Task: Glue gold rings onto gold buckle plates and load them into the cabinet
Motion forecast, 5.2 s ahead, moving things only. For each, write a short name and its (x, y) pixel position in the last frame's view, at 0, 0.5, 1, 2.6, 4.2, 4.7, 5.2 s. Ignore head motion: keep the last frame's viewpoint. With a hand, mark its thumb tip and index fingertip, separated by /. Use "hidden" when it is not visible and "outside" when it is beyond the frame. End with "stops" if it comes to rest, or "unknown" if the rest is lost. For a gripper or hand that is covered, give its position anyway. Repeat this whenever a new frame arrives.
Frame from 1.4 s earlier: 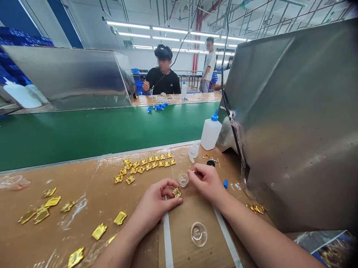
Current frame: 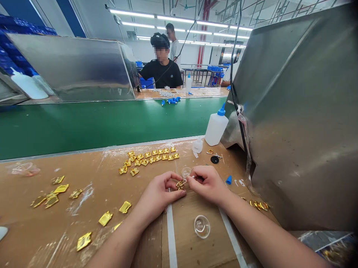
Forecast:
gold buckle plate: (181, 185) (181, 184) (181, 185) hidden hidden (184, 188) (172, 170)
gold ring: hidden hidden hidden hidden outside (340, 265) (211, 172)
thin glue applicator stick: (186, 182) (187, 180) (187, 180) (191, 173) stops
right hand: (189, 179)/(197, 186) (189, 179)/(197, 187) (188, 179)/(197, 187) (185, 172)/(192, 160) unknown

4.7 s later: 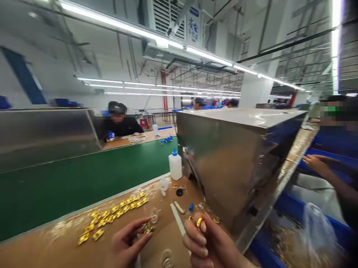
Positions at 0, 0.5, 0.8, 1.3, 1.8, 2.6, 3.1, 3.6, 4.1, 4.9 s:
gold buckle plate: (148, 227) (138, 214) (140, 213) (142, 215) (142, 215) (143, 218) (143, 216) (143, 215) (142, 217) (139, 220)
gold ring: (200, 223) (164, 203) (165, 206) (166, 208) (147, 211) (143, 217) (145, 215) (146, 214) (145, 216) (141, 223)
left hand: (151, 231)/(149, 221) (140, 218)/(140, 207) (143, 217)/(142, 207) (144, 220)/(143, 207) (144, 219)/(145, 207) (143, 223)/(145, 209) (143, 225)/(145, 209) (141, 230)/(145, 209) (141, 227)/(143, 210) (141, 222)/(142, 218)
right hand: (207, 216)/(204, 238) (165, 199)/(167, 209) (165, 199)/(169, 212) (167, 200)/(171, 213) (148, 208)/(148, 217) (143, 216)/(147, 224) (144, 216)/(147, 223) (145, 216)/(149, 225) (144, 218)/(149, 219) (144, 229)/(145, 221)

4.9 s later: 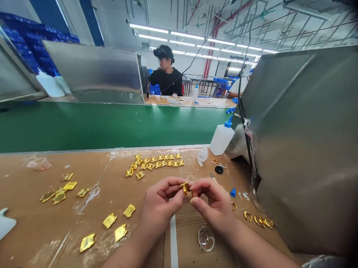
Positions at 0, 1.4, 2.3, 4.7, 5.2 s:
gold buckle plate: (183, 185) (189, 198) (191, 194) hidden hidden
gold ring: (185, 190) (186, 205) (188, 200) hidden hidden
left hand: (186, 190)/(187, 185) (187, 205)/(184, 199) (190, 204)/(188, 193) unknown
right hand: (189, 199)/(190, 191) (191, 218)/(192, 193) (194, 210)/(192, 189) unknown

